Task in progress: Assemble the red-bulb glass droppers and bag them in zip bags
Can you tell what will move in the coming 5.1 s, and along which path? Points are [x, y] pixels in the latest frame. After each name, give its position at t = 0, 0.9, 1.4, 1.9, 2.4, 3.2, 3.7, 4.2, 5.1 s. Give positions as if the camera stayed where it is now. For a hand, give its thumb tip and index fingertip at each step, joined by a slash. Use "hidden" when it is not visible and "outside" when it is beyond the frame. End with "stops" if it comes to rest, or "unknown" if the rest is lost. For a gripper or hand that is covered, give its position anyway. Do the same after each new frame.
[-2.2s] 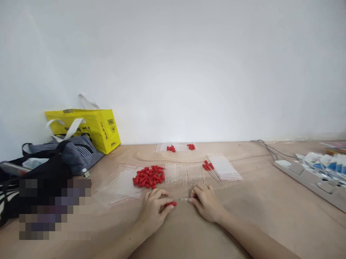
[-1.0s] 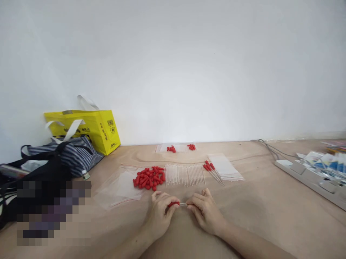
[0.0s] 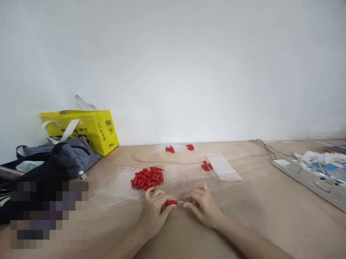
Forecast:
red rubber bulb: [171, 203] [202, 166] stops
clear glass dropper tube: [183, 203] [209, 173] hidden hidden hidden [208, 177] stops
red rubber bulb: hidden hidden hidden hidden hidden [172, 199] [175, 203] [175, 206] [175, 207]
clear glass dropper tube: hidden hidden hidden hidden hidden [183, 198] [183, 204] [183, 206] [185, 208]
left hand: [175, 205]/[176, 206] [153, 185]/[153, 178] [155, 184]/[156, 179] [154, 184]/[157, 179] [157, 180]/[160, 179] [175, 200]/[178, 201] [174, 202]/[178, 205] [175, 207]/[178, 211] [178, 208]/[178, 210]
right hand: [186, 203]/[185, 205] [211, 175]/[210, 177] [206, 172]/[206, 175] [203, 172]/[203, 175] [203, 170]/[205, 174] [191, 202]/[183, 199] [192, 205]/[186, 208] [190, 207]/[187, 212] [189, 206]/[188, 213]

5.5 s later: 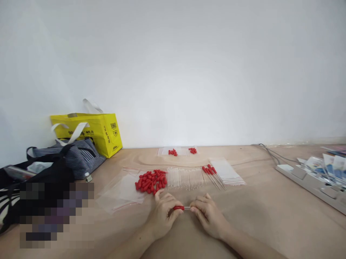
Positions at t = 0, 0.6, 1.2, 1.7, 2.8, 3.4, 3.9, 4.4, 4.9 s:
red rubber bulb: [179, 208] [210, 169] [205, 170] hidden [203, 169] stops
clear glass dropper tube: [188, 208] [215, 177] hidden hidden [211, 180] stops
red rubber bulb: hidden hidden hidden hidden [174, 207] [175, 201] [176, 199] [175, 201] [179, 208]
clear glass dropper tube: hidden hidden hidden hidden [195, 201] [193, 197] [188, 200] [186, 203] [188, 208]
left hand: [182, 210]/[183, 212] [159, 189]/[159, 181] [158, 187]/[159, 184] [158, 185]/[159, 188] [167, 210]/[171, 208] [174, 202]/[176, 204] [176, 200]/[179, 198] [176, 201]/[178, 203] [180, 209]/[181, 213]
right hand: [193, 207]/[191, 215] [219, 175]/[217, 177] [207, 174]/[209, 177] [204, 174]/[205, 178] [201, 205]/[203, 203] [198, 196]/[198, 200] [193, 201]/[193, 206] [192, 206]/[191, 212] [195, 207]/[191, 213]

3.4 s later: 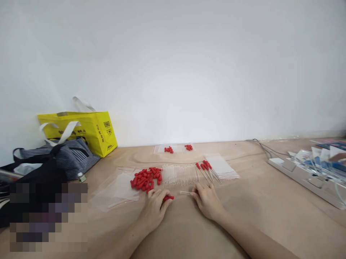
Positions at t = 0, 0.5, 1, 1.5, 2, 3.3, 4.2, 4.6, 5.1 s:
red rubber bulb: [169, 198] [170, 195] [169, 197] [173, 204] [174, 206] [199, 167] stops
clear glass dropper tube: [188, 193] [183, 196] [181, 199] [183, 204] [182, 205] hidden [206, 176] stops
clear glass dropper tube: hidden hidden hidden hidden hidden hidden [194, 179] [185, 193] [182, 197]
left hand: [170, 199]/[171, 200] [171, 197]/[175, 195] [172, 198]/[174, 199] [175, 205]/[177, 209] [176, 208]/[178, 211] [158, 183]/[157, 184] [168, 207]/[172, 196] [172, 198]/[173, 199] [171, 196]/[173, 198]
right hand: [193, 192]/[194, 195] [188, 197]/[188, 202] [187, 202]/[186, 208] [189, 202]/[186, 208] [187, 203]/[185, 210] [203, 171]/[204, 174] [198, 183]/[197, 186] [192, 197]/[185, 197] [189, 201]/[185, 205]

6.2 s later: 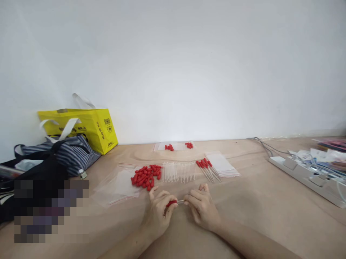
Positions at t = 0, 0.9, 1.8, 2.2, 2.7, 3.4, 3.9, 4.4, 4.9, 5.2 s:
red rubber bulb: [172, 202] [172, 200] [206, 163] hidden hidden hidden hidden hidden hidden hidden
clear glass dropper tube: [182, 201] [183, 200] [211, 170] hidden hidden hidden hidden hidden hidden hidden
red rubber bulb: hidden hidden hidden hidden hidden [170, 195] [169, 190] [172, 197] [174, 203] [174, 203]
clear glass dropper tube: hidden hidden hidden hidden hidden [186, 190] [180, 193] [182, 197] [182, 202] [182, 202]
left hand: [175, 203]/[176, 206] [176, 200]/[175, 204] [155, 182]/[154, 179] [159, 176]/[157, 177] [159, 181]/[158, 182] [171, 194]/[174, 196] [171, 192]/[173, 192] [173, 197]/[175, 200] [176, 203]/[177, 208] [176, 202]/[178, 206]
right hand: [189, 201]/[185, 204] [188, 198]/[187, 202] [211, 168]/[212, 171] [197, 170]/[199, 173] [197, 170]/[198, 174] [195, 193]/[188, 193] [188, 201]/[180, 199] [191, 199]/[186, 202] [189, 202]/[186, 206] [187, 200]/[185, 206]

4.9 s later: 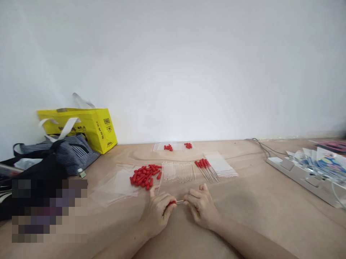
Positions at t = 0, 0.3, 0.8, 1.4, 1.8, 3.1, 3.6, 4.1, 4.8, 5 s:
red rubber bulb: [172, 202] [173, 202] [171, 198] [205, 162] hidden hidden hidden hidden hidden hidden
clear glass dropper tube: [181, 201] [181, 201] [180, 198] [210, 169] hidden hidden hidden hidden hidden hidden
red rubber bulb: hidden hidden hidden hidden hidden [167, 189] [170, 190] [170, 195] [174, 198] [172, 195]
clear glass dropper tube: hidden hidden hidden hidden hidden [185, 186] [180, 189] [179, 195] stops
left hand: [174, 202]/[176, 207] [175, 201]/[176, 205] [175, 198]/[175, 201] [160, 184]/[160, 183] [153, 184]/[155, 176] [167, 190]/[169, 191] [171, 191]/[174, 191] [172, 194]/[174, 197] [175, 198]/[177, 201] [174, 195]/[174, 196]
right hand: [188, 201]/[185, 205] [185, 199]/[183, 205] [183, 198]/[182, 203] [211, 168]/[212, 169] [206, 168]/[206, 170] [190, 189]/[184, 188] [186, 194]/[181, 193] [187, 197]/[180, 200] [185, 198]/[179, 201] [187, 195]/[182, 196]

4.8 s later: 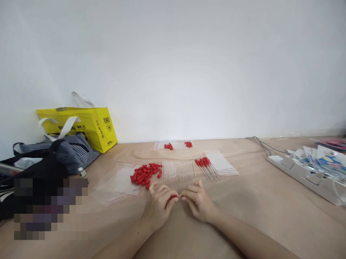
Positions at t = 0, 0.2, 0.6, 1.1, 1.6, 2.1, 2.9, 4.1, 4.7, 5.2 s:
red rubber bulb: [174, 196] [172, 194] [187, 169] [196, 163] stops
clear glass dropper tube: [181, 196] [181, 194] [194, 177] [201, 171] hidden hidden [203, 174] stops
red rubber bulb: hidden hidden hidden hidden hidden [172, 191] [173, 188] [164, 184] [171, 187] [172, 192]
clear glass dropper tube: hidden hidden hidden hidden hidden [192, 171] [183, 188] [184, 194] [180, 188] [181, 192]
left hand: [176, 197]/[177, 200] [174, 194]/[175, 195] [166, 189]/[168, 177] [159, 182]/[158, 174] [159, 175]/[158, 175] [170, 194]/[173, 189] [173, 189]/[176, 191] [166, 185]/[168, 184] [173, 187]/[175, 187] [175, 192]/[176, 194]
right hand: [185, 197]/[180, 200] [187, 194]/[183, 194] [198, 180]/[196, 182] [201, 170]/[200, 172] [196, 169]/[198, 171] [197, 174]/[196, 176] [193, 191]/[183, 188] [191, 195]/[187, 198] [186, 192]/[182, 194] [189, 193]/[182, 194]

